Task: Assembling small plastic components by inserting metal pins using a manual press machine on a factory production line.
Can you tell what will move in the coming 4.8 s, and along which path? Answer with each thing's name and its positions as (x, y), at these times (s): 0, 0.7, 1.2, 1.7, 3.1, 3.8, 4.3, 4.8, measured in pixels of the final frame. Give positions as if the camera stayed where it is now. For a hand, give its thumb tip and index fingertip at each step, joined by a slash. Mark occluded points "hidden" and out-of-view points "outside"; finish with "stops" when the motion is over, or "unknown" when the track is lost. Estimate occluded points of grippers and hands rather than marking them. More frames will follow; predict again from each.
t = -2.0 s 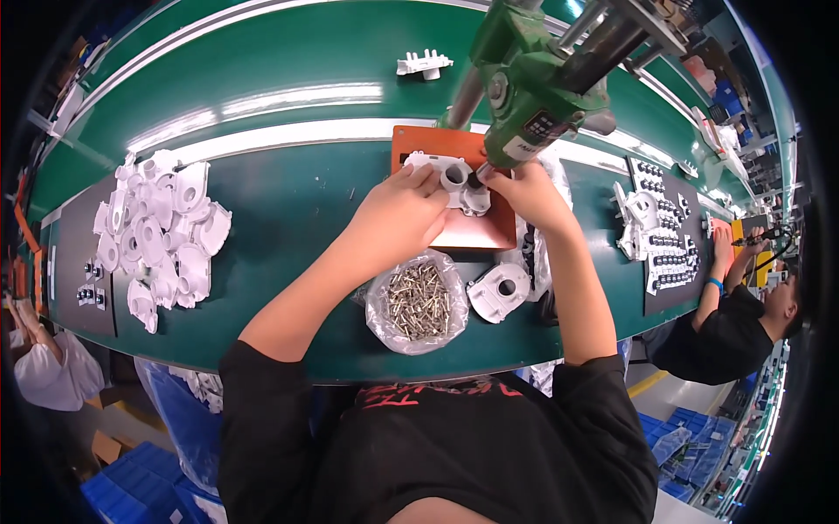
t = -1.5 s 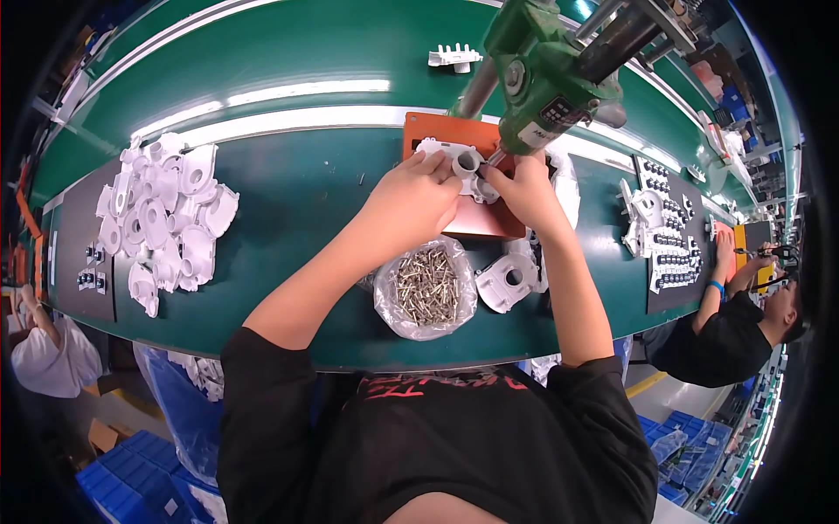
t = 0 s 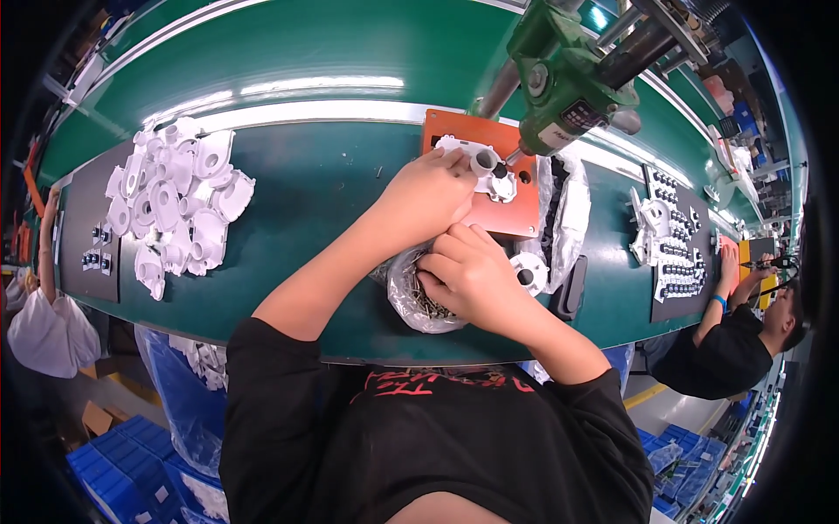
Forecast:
white plastic housing assembly: (480, 169) (482, 167) (478, 167) (481, 167) (463, 166) (503, 178) (516, 179) (512, 168)
press lever with red knob: hidden hidden hidden hidden (625, 199) (634, 233) (668, 83) (637, 77)
small black plastic cap: (499, 170) (499, 170) (499, 170) (499, 170) (499, 170) (499, 170) (484, 157) (464, 141)
small metal pin: hidden (527, 182) (507, 167) (503, 168) hidden hidden hidden hidden
left hand: (464, 192)/(460, 178) (466, 193)/(463, 178) (464, 193)/(459, 182) (465, 195)/(460, 182) (465, 195)/(459, 183) (477, 168)/(469, 145) (482, 169)/(486, 133) (445, 156)/(441, 114)
right hand: (429, 275)/(429, 265) (534, 187)/(534, 186) (514, 165)/(513, 153) (505, 168)/(509, 160) (612, 313)/(631, 282) (528, 331)/(551, 307) outside (636, 181)/(654, 174)

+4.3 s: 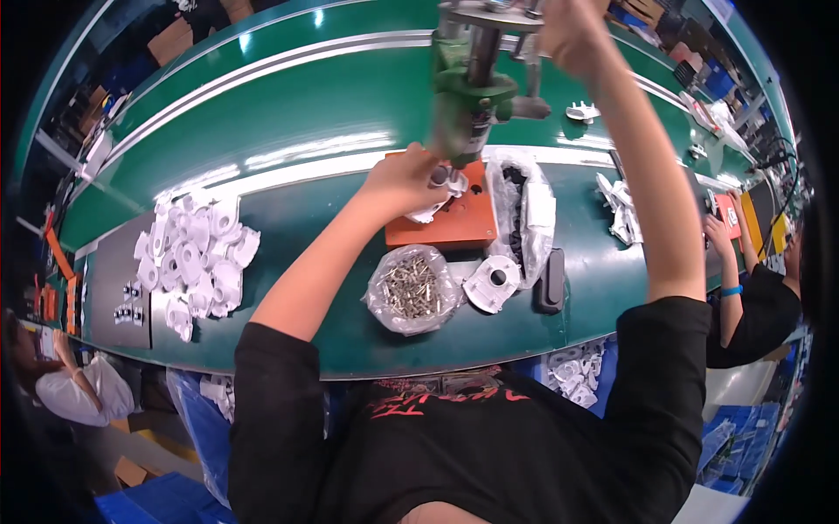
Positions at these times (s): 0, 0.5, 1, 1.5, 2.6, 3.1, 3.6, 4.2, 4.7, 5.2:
white plastic housing assembly: (438, 187) (406, 173) (366, 174) (334, 137) (411, 78) stops
white plastic housing shell: hidden hidden hidden hidden (236, 243) (391, 184) (446, 207) (440, 219) (490, 181) (440, 190)
white plastic base plate: hidden (613, 196) (612, 199) (601, 205) (604, 235) (515, 216) (467, 210) (458, 222) (503, 191) hidden
small black plastic cap: (424, 179) (402, 170) (378, 161) hidden hidden hidden hidden hidden hidden hidden
left hand: (440, 192)/(438, 161) (401, 187)/(393, 154) (385, 184)/(371, 153) (350, 132)/(335, 126) (245, 243)/(237, 234) (343, 165)/(348, 140) (434, 211)/(446, 176) (440, 228)/(439, 207) (456, 209)/(453, 175) (414, 212)/(415, 200)
right hand: outside (604, 168)/(622, 156) (613, 190)/(629, 180) (592, 227)/(605, 204) (604, 239)/(617, 221) (490, 262)/(525, 184) (435, 249)/(469, 154) (432, 268)/(459, 163) (478, 212)/(521, 146) (521, 226)/(520, 212)

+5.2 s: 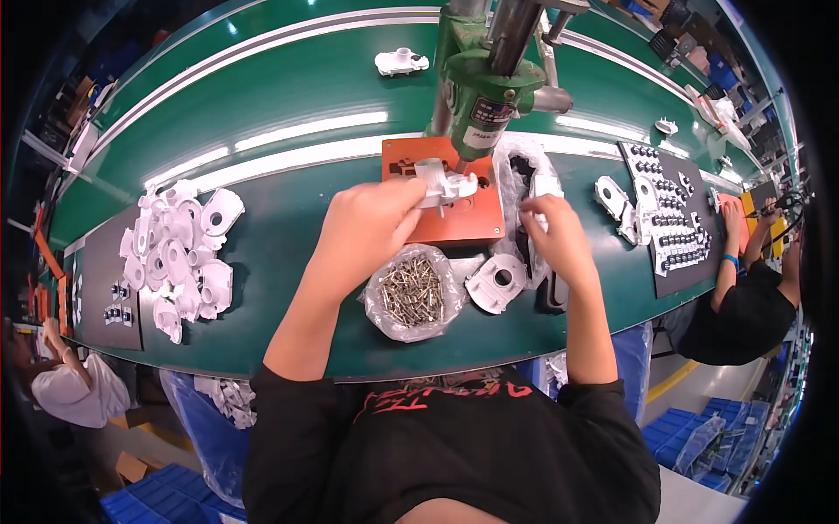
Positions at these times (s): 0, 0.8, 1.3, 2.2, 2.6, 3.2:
small black plastic cap: hidden hidden (502, 190) (453, 179) stops
left hand: (411, 211)/(413, 198) (429, 203)/(426, 193) stops
right hand: (525, 220)/(524, 205) (519, 229)/(526, 222) (508, 197)/(505, 185) (460, 198)/(457, 182) (444, 252)/(444, 232) (413, 307)/(405, 297)

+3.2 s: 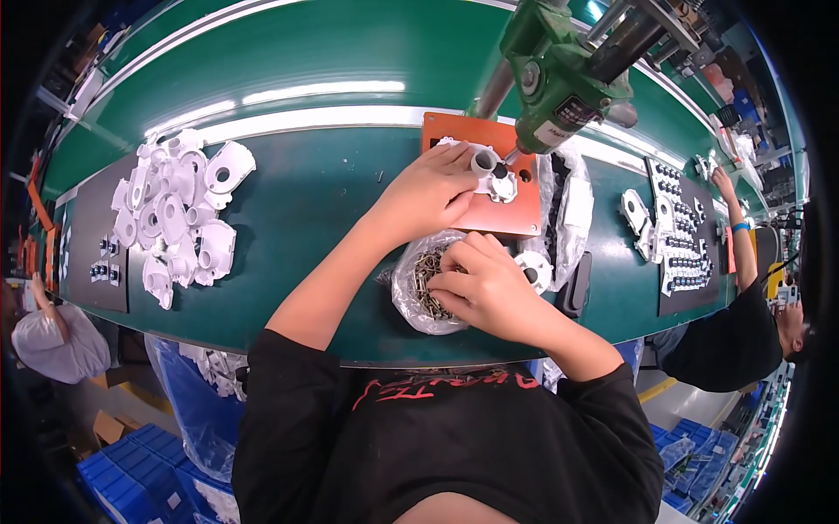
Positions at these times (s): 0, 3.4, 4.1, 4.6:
white plastic housing shell: (481, 170) (505, 178) (395, 83) (481, 86)
press lever with red knob: hidden (633, 72) outside outside
left hand: (465, 191)/(469, 181) (470, 181)/(465, 151) (414, 100)/(396, 78) (222, 247)/(207, 228)
right hand: (442, 295)/(437, 283) (699, 40)/(689, 38) (627, 208)/(623, 191) (642, 214)/(634, 189)

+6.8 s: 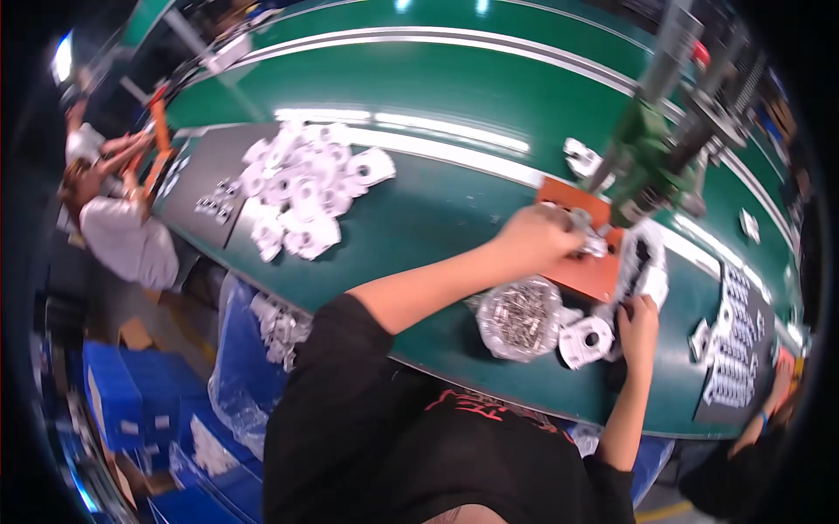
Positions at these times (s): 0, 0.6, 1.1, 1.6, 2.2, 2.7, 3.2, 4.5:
small black plastic cap: hidden hidden (616, 260) (592, 241) stops
left hand: (564, 246)/(568, 237) (560, 248)/(566, 238) (561, 265)/(565, 246) (564, 261)/(561, 246) stops
right hand: (623, 308)/(627, 303) (640, 286)/(644, 284) (627, 268)/(629, 263) (595, 245)/(599, 242) (588, 263)/(590, 248) (510, 318)/(509, 303) (564, 288)/(563, 279) (620, 325)/(622, 319)

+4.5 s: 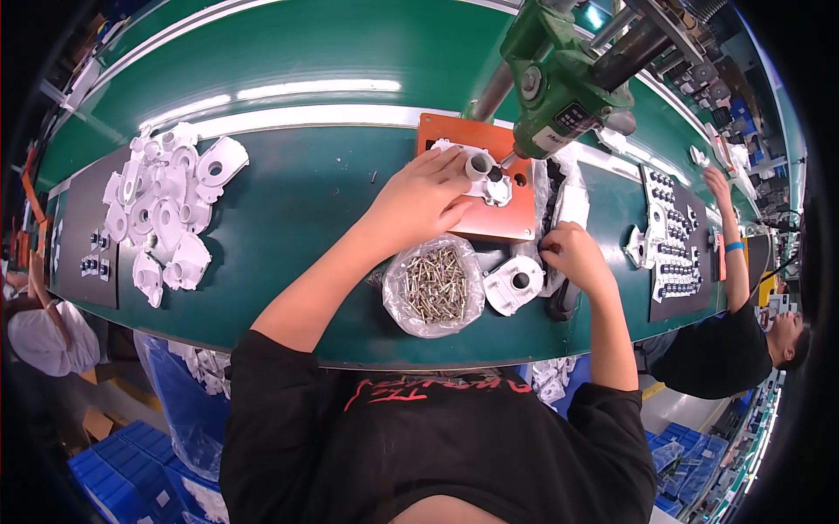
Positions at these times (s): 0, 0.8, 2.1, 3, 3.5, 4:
small metal pin: hidden hidden (543, 210) (504, 172) (500, 171) hidden
right hand: (548, 254)/(548, 247) (548, 257)/(549, 251) (549, 207)/(550, 199) (511, 169)/(508, 163) (499, 170)/(499, 160) (566, 140)/(562, 129)

